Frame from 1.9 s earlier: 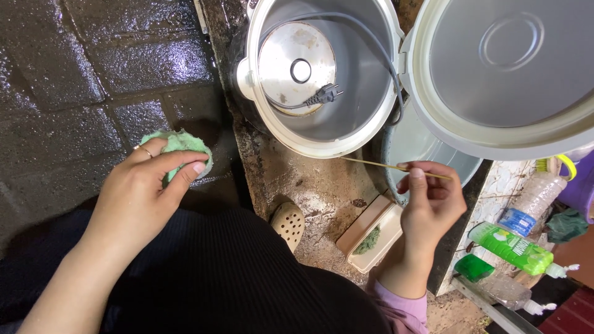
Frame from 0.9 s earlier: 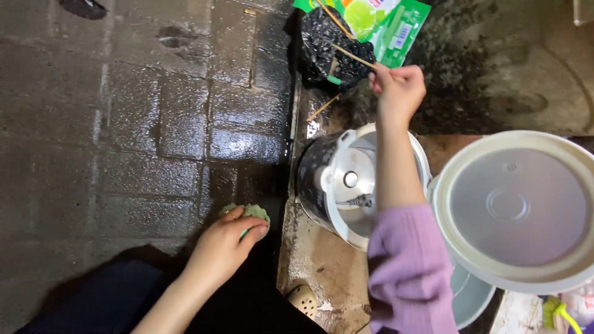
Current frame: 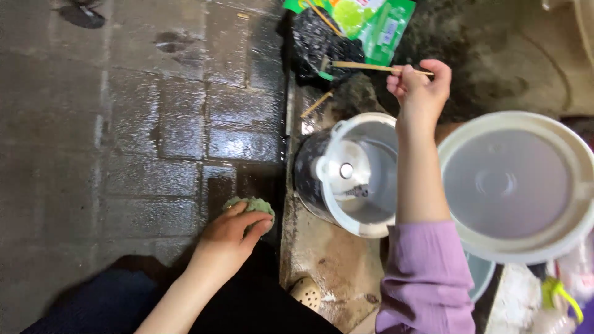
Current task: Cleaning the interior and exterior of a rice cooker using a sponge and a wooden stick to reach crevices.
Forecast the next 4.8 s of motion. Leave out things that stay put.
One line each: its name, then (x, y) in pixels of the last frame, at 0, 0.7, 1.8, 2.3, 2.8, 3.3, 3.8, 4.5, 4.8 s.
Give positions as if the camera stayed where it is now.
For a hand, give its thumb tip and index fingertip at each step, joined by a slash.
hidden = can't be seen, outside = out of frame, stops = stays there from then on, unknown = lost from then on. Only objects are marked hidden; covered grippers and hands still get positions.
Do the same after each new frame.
thin wooden stick: (381, 68) (447, 253) (429, 236) (408, 250) (398, 254) (418, 252) (417, 248) (422, 274) (361, 277)
light green sponge cloth: (251, 211) (248, 219) (246, 218) (249, 219) (254, 217) (257, 217) (260, 216) (259, 217) (266, 221)
left hand: (267, 223)/(270, 216) (253, 233)/(258, 225) (252, 233)/(256, 224) (256, 233)/(260, 225) (262, 233)/(266, 223) (266, 232)/(271, 224) (268, 230)/(272, 224) (268, 231)/(272, 223) (264, 239)/(279, 226)
right hand: (409, 68)/(423, 66) (461, 261)/(472, 266) (438, 241)/(443, 239) (416, 258)/(424, 255) (403, 257)/(411, 253) (438, 256)/(449, 254) (432, 250)/(442, 248) (429, 272)/(452, 263) (352, 284)/(369, 263)

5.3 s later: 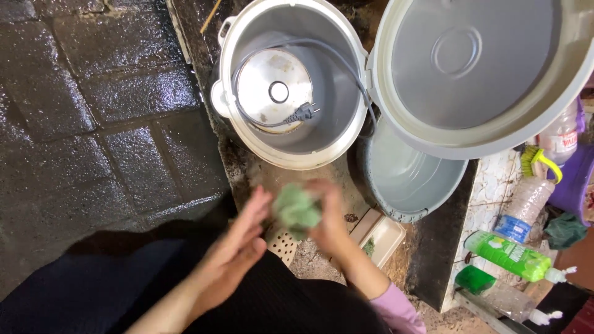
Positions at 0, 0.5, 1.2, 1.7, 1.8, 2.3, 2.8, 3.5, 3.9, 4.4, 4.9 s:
light green sponge cloth: (296, 208) (357, 119) (364, 144) (323, 181) (308, 184) (343, 159) (316, 180) (325, 159) (349, 144) (355, 138) (361, 129)
left hand: (262, 243)/(261, 188) (247, 221)/(248, 177) (295, 181)/(295, 109) (293, 172)/(290, 102) (291, 170)/(291, 102) (291, 171)/(285, 101) stops
right hand: (299, 207)/(311, 187) (361, 129)/(365, 111) (373, 142)/(365, 125) (336, 177)/(322, 160) (323, 178)/(307, 160) (360, 160)/(344, 149) (332, 180)/(312, 162) (327, 177)/(324, 165) (359, 161)/(358, 151) (363, 153)/(361, 142) (367, 147)/(370, 140)

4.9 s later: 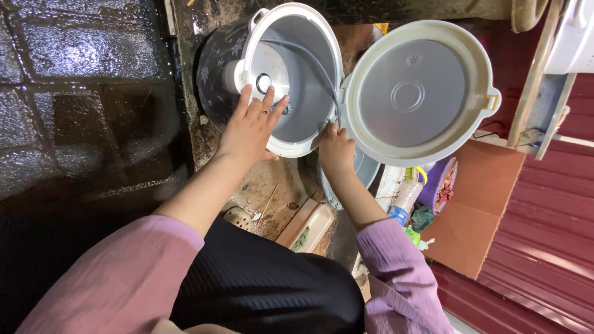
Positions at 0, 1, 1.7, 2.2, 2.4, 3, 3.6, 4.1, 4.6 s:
light green sponge cloth: (327, 131) (300, 158) (322, 139) (281, 165) (273, 164) (312, 177) (314, 173) (303, 170) (335, 69)
left hand: (276, 160)/(287, 97) (275, 159)/(284, 94) (275, 159)/(285, 96) (273, 159)/(288, 96) (267, 153)/(289, 95) (285, 177)/(300, 165) (312, 187)/(310, 172) (309, 168)/(306, 162) (283, 158)/(278, 135)
right hand: (331, 146)/(332, 140) (323, 165)/(312, 152) (334, 148)/(329, 134) (297, 170)/(285, 152) (289, 171)/(277, 151) (321, 181)/(326, 185) (307, 182)/(313, 181) (294, 169)/(305, 159) (343, 58)/(345, 53)

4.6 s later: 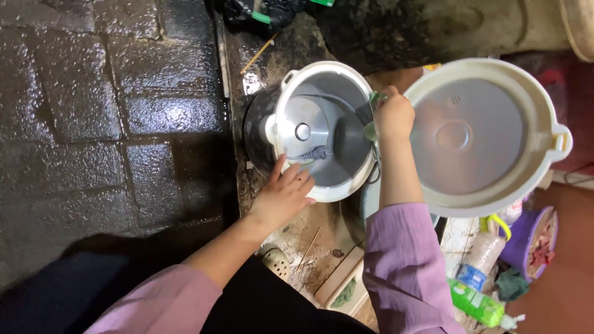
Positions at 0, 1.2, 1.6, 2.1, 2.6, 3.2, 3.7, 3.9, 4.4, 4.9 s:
light green sponge cloth: (374, 113) (370, 92) (365, 87) (337, 71) (319, 76) (290, 103) (310, 136) (317, 139) (343, 131) (361, 96)
right hand: (382, 103)/(384, 98) (374, 102)/(373, 90) (373, 83)/(375, 75) (342, 75)/(340, 69) (324, 80)/(323, 78) (290, 114)/(293, 116) (318, 122)/(328, 114) (327, 130)/(335, 113) (360, 121)/(364, 112) (364, 92)/(370, 83)

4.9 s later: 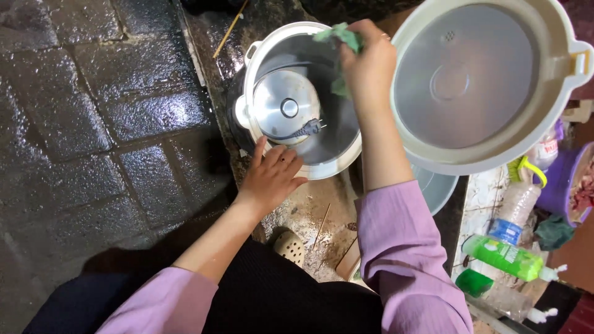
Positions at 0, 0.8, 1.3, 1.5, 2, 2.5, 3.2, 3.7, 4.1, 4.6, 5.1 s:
light green sponge cloth: (341, 51) (345, 53) (343, 66) (352, 66) (355, 61) (343, 55) (279, 50) (291, 46) (260, 67) (286, 51) (256, 77)
left hand: (306, 181)/(301, 159) (309, 180)/(296, 160) (309, 180)/(298, 159) (307, 181)/(301, 158) (310, 182)/(299, 160) (306, 183)/(308, 159) (297, 187)/(308, 167) (299, 181)/(311, 161) (307, 182)/(315, 162) (304, 182)/(315, 159) (306, 180)/(310, 160)
right hand: (343, 45)/(347, 33) (342, 35)/(352, 21) (346, 43)/(344, 33) (358, 41)/(358, 35) (357, 44)/(357, 38) (353, 37)/(346, 28) (295, 35)/(275, 17) (316, 41)/(295, 25) (274, 70)/(251, 45) (308, 45)/(288, 24) (271, 85)/(252, 73)

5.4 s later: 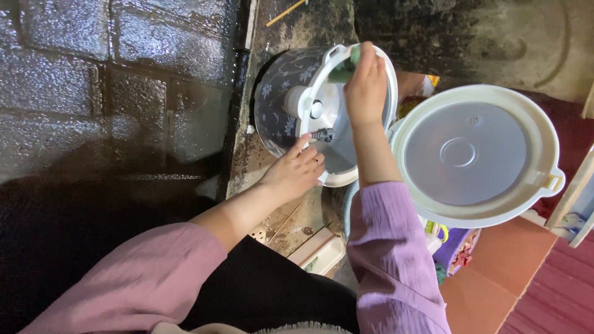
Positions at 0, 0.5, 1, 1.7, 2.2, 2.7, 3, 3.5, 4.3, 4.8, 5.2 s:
light green sponge cloth: (347, 65) (332, 72) (351, 73) (379, 112) (370, 106) (365, 109) (355, 113) (361, 111) (364, 112) (348, 84) (368, 81)
left hand: (316, 185)/(324, 163) (314, 180)/(323, 163) (321, 186)/(315, 166) (322, 187)/(319, 168) (307, 186)/(308, 162) (317, 185)/(315, 164) stops
right hand: (368, 75)/(361, 50) (351, 84)/(345, 52) (368, 67)/(380, 38) (392, 113)/(408, 103) (380, 106)/(387, 107) (375, 111)/(381, 98) (374, 108)/(377, 108) (379, 104)/(383, 98) (379, 96)/(385, 94) (368, 73)/(369, 69) (385, 80)/(385, 74)

